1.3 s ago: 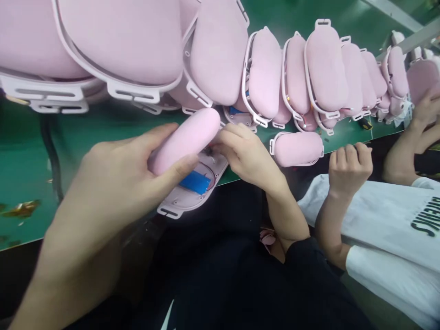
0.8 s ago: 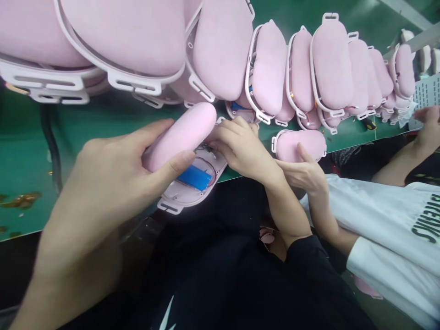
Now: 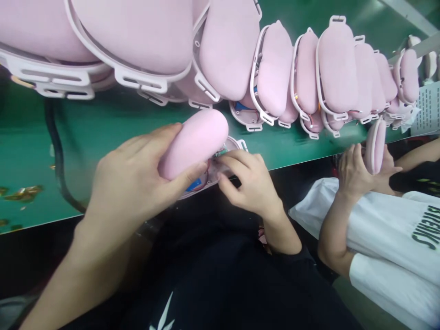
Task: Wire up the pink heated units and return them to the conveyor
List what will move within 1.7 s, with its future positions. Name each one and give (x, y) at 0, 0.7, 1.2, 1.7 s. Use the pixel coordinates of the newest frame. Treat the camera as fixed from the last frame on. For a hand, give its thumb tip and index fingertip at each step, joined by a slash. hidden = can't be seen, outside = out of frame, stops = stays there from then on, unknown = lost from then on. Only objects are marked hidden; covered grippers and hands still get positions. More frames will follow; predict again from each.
pink heated unit with padded cover: (197, 152) (200, 150) (197, 143) (195, 141)
left hand: (204, 160)/(179, 123) (208, 157)/(188, 121) (204, 153)/(185, 114) (200, 153)/(187, 111)
right hand: (214, 171)/(213, 160) (228, 152)/(215, 156) (224, 147)/(212, 153) (225, 142)/(218, 151)

